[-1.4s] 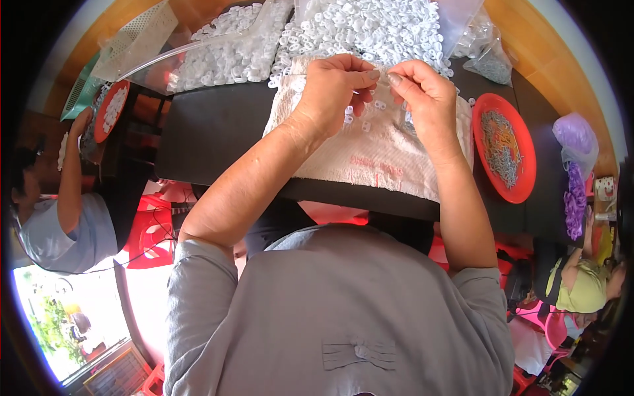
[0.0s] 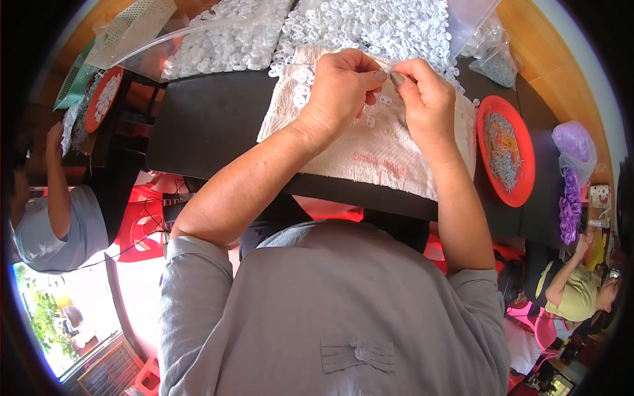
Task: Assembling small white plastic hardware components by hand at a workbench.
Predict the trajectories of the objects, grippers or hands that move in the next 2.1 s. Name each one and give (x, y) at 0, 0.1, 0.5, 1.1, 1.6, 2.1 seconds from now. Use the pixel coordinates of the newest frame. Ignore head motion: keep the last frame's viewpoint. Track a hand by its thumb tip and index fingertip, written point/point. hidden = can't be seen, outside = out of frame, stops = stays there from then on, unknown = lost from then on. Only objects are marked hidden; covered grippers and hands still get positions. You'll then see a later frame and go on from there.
small white plastic component: (386, 74) (385, 76) (386, 73) (386, 74) (346, 39) hidden
left hand: (384, 75)/(380, 78) (382, 76)/(381, 78) (381, 72)/(379, 76) (384, 74)/(382, 78) (341, 34)/(342, 41) (349, 38)/(347, 41)
right hand: (399, 72)/(397, 72) (396, 74)/(394, 74) (394, 79)/(391, 76) (393, 72)/(390, 74) (397, 72)/(392, 65) (366, 98)/(357, 93)

